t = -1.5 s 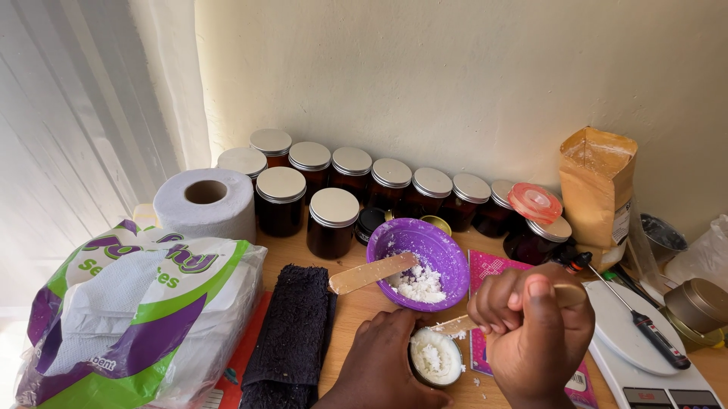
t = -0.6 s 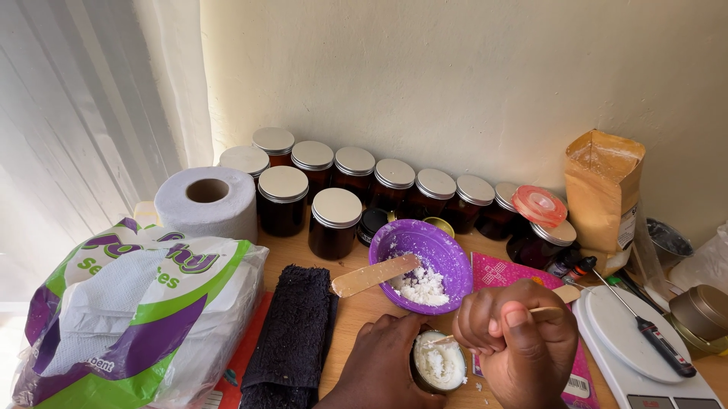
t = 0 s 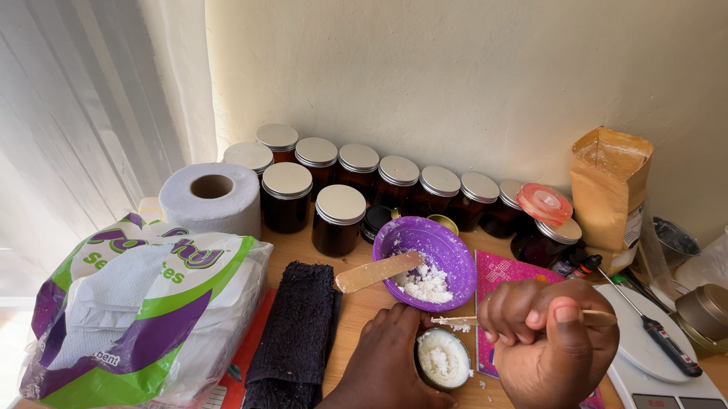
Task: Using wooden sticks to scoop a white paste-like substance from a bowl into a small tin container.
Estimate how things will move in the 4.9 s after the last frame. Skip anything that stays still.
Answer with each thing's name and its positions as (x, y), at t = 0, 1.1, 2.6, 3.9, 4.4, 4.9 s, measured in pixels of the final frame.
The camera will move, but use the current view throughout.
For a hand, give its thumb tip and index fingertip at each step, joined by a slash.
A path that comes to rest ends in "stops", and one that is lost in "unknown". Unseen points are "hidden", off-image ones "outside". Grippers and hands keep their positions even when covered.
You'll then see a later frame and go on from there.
wooden stick: (518, 317) (514, 314) (510, 308) (502, 298) (496, 293) (491, 290)
left hand: (449, 406)/(430, 331) (444, 391)/(432, 332) (452, 403)/(443, 326) stops
right hand: (558, 305)/(536, 327) (548, 291)/(532, 317) (541, 260)/(528, 300) (539, 245)/(523, 276) (528, 233)/(515, 263) (517, 228)/(508, 257)

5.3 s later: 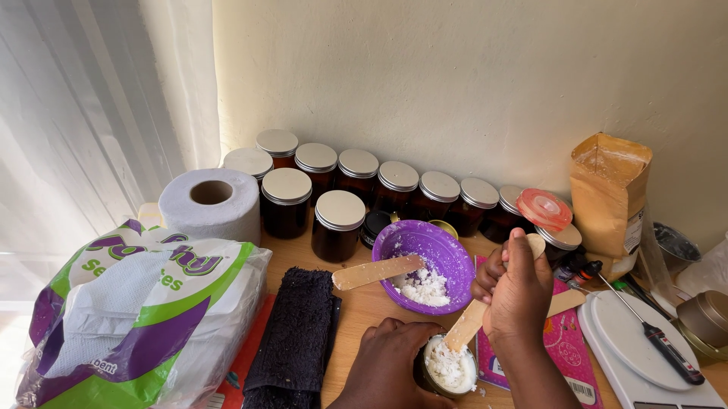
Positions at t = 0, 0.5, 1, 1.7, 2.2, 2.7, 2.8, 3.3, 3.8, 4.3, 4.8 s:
wooden stick: (489, 295) (506, 311) (506, 311) (514, 306) (493, 308) (495, 310) (506, 310) (484, 332) (488, 323) (494, 307) (486, 303)
left hand: outside/(444, 329) outside/(442, 322) outside/(441, 337) outside/(442, 334) outside/(441, 334) outside/(443, 337) outside/(446, 342) (451, 408)/(449, 350) outside/(448, 339) outside/(450, 345) outside/(448, 345)
right hand: (516, 232)/(510, 261) (543, 242)/(531, 279) (528, 253)/(517, 293) (551, 248)/(535, 283) (522, 248)/(508, 276) (522, 240)/(519, 272) (538, 243)/(530, 278) (490, 301)/(484, 335) (503, 282)/(497, 316) (518, 251)/(508, 281) (511, 237)/(508, 268)

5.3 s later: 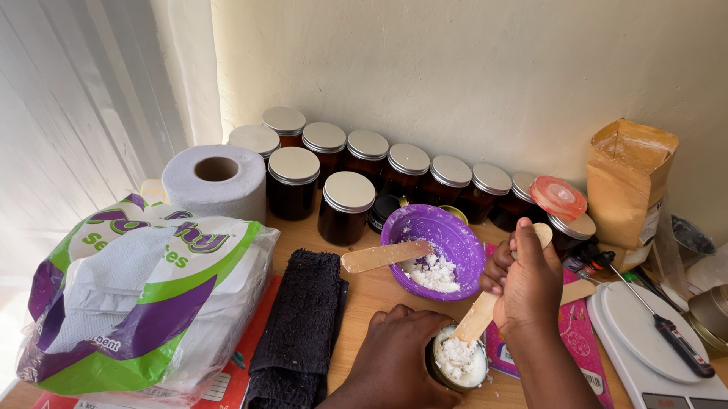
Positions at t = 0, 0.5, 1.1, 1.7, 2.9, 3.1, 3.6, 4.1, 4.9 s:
wooden stick: (497, 290) (537, 323) (572, 363) (552, 348) (576, 366) (567, 355) (573, 351) (565, 330) (538, 306)
wooden stick: (386, 256) (386, 256) (386, 256) (386, 256) (386, 256) (386, 256) (386, 256) (386, 256) (400, 267)
left hand: (461, 399)/(459, 337) outside/(451, 331) (467, 399)/(453, 326) (469, 408)/(448, 327) (482, 404)/(460, 323) (480, 403)/(459, 322) outside/(460, 321) (413, 277)/(397, 283) (399, 277)/(385, 261)
right hand: (523, 220)/(519, 248) (578, 280)/(563, 289) (615, 354)/(586, 355) (595, 325)/(575, 330) (619, 345)/(591, 356) (605, 341)/(587, 345) (612, 332)/(598, 338) (615, 334)/(601, 329) (570, 326)/(558, 310)

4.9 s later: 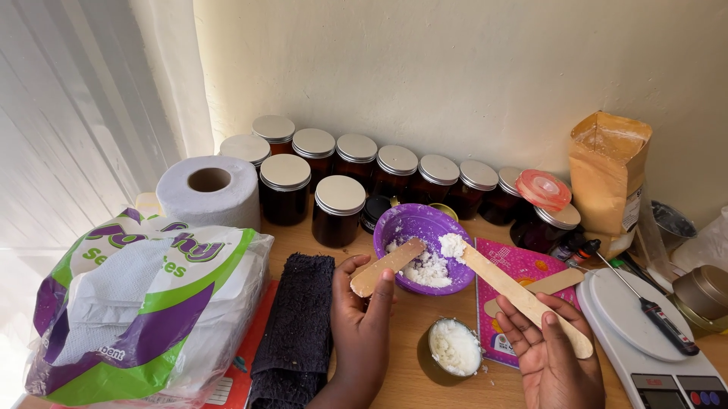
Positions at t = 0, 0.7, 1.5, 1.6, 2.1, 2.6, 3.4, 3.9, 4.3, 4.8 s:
wooden stick: (519, 297) (507, 296) (504, 295) (503, 295) (499, 301) (481, 289) stops
wooden stick: (387, 267) (394, 273) (400, 282) (397, 282) (423, 268) (458, 277) (493, 308) (518, 268) (573, 255) (565, 274)
left hand: (387, 277)/(373, 262) (390, 277)/(395, 263) (414, 292)/(406, 276) (409, 292)/(402, 277) (411, 294)/(410, 278) (429, 303)/(427, 273) (442, 316)/(438, 284) (423, 298)/(433, 285) (443, 312)/(445, 325) (439, 311)/(439, 322)
right hand: (551, 314)/(541, 300) (534, 325)/(522, 306) (531, 327)/(522, 308) (529, 328)/(521, 309) (511, 336)/(507, 305) (499, 340)/(515, 288) (578, 310)/(570, 313) (589, 310)/(585, 307) (629, 309)/(615, 307) (626, 316)/(617, 317)

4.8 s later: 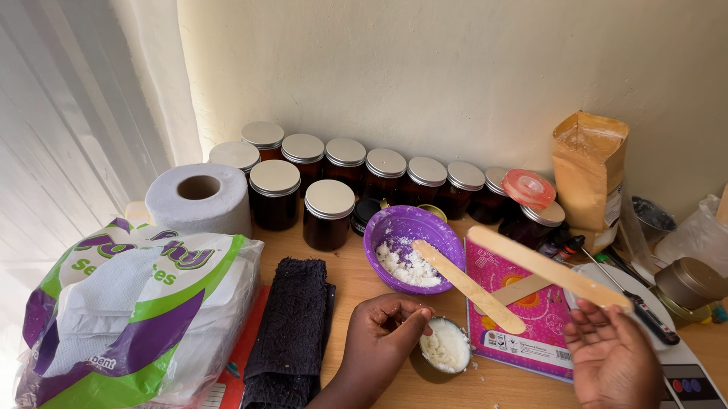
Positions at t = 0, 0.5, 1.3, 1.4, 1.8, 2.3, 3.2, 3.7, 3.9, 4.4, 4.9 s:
wooden stick: (548, 269) (529, 284) stops
wooden stick: (520, 290) (520, 290) (526, 290) (530, 292) (535, 300) (562, 337) (635, 299) (692, 349) (595, 335) (358, 301) (361, 299)
left hand: (430, 310)/(431, 320) (431, 312)/(432, 326) (389, 296)/(423, 275) (392, 298)/(426, 278) (373, 297)/(414, 271) (335, 271)/(428, 266) (352, 277)/(410, 270) (404, 309)/(421, 297) outside/(450, 335) (371, 308)/(389, 325) (373, 301)/(380, 327)
right hand: (611, 309)/(603, 310) (580, 308)/(573, 305) (484, 323)/(487, 291) (480, 331)/(493, 307) (525, 331)/(547, 313) (568, 337)/(541, 331) (610, 304)/(598, 303) (660, 366)/(640, 318) (508, 381)/(497, 352) (509, 374)/(491, 364) (484, 374)/(470, 365)

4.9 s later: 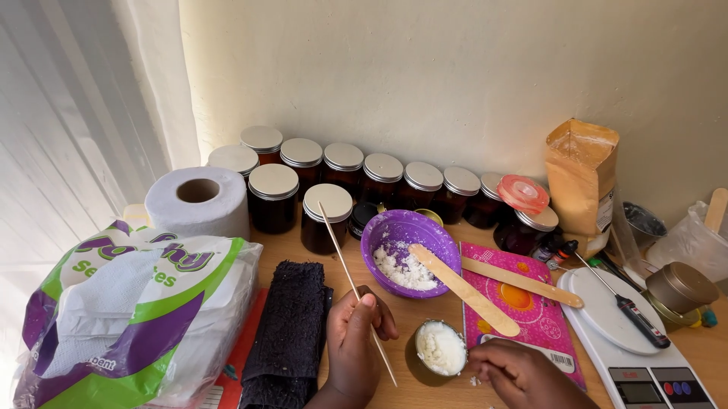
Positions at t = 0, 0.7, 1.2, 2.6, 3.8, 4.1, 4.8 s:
wooden stick: (358, 294) (361, 292) (362, 293) (363, 291) (354, 316) (366, 300) (362, 278)
left hand: (369, 299)/(376, 324) (376, 297)/(390, 331) (377, 297)/(391, 331) (377, 294)/(390, 327) (385, 292)/(382, 278) (370, 285)/(380, 262) (371, 279)/(362, 258)
right hand: (477, 372)/(464, 363) (547, 383)/(523, 331) (583, 382)/(539, 365) (458, 348)/(451, 347) (396, 285)/(383, 270) (489, 296)/(511, 272) (546, 342)/(571, 340)

